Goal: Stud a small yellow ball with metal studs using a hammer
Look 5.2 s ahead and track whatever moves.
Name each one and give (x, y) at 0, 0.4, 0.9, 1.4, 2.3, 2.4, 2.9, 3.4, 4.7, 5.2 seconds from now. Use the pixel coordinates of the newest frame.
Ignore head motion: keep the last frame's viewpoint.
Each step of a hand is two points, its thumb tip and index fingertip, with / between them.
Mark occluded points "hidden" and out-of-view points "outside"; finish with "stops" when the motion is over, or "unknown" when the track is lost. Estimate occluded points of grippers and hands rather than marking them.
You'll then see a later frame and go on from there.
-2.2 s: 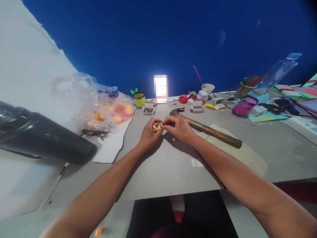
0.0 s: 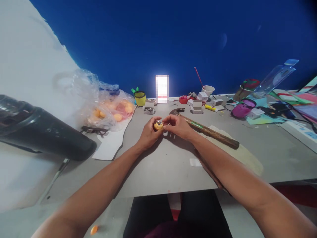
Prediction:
left hand: (164, 130)/(161, 119) (166, 128)/(165, 118) (166, 126)/(165, 119) (166, 126)/(165, 119) (165, 125)/(164, 119) stops

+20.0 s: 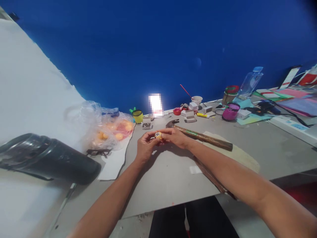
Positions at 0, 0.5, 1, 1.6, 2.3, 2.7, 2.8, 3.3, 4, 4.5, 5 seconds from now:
small yellow studded ball: (158, 137) (157, 135) (154, 136) (152, 133) (152, 135) (156, 138) (158, 141) (161, 137) (159, 139) (162, 137) (163, 139)
left hand: (162, 137)/(158, 133) (159, 137)/(156, 131) (158, 139)/(154, 132) (156, 134)/(154, 130) (156, 136)/(156, 132) (159, 137)/(157, 129) (161, 139)/(158, 130) (156, 133)/(160, 132) (162, 138)/(160, 134) (156, 136)/(155, 132) (149, 125)/(149, 127)
right hand: (159, 136)/(154, 133) (163, 134)/(161, 132) (175, 131)/(177, 127) (174, 131)/(176, 126) (175, 131)/(178, 127) (160, 144)/(157, 136) (159, 146)/(155, 139) (161, 140)/(160, 135) (159, 143)/(159, 138) (162, 141)/(163, 138) (163, 142)/(165, 139)

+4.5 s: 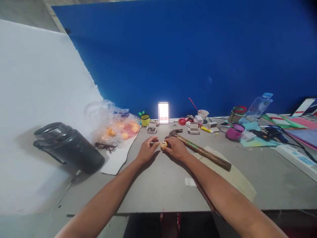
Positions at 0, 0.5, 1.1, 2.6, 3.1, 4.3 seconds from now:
left hand: (158, 143)/(158, 138) (154, 130)/(153, 132) (152, 129)/(152, 130) (165, 144)/(161, 144) (165, 147)/(164, 140) (163, 144)/(162, 138)
right hand: (163, 149)/(164, 146) (164, 149)/(166, 147) (164, 150)/(166, 148) (162, 145)/(161, 145) (169, 140)/(169, 141) (168, 141)/(171, 141)

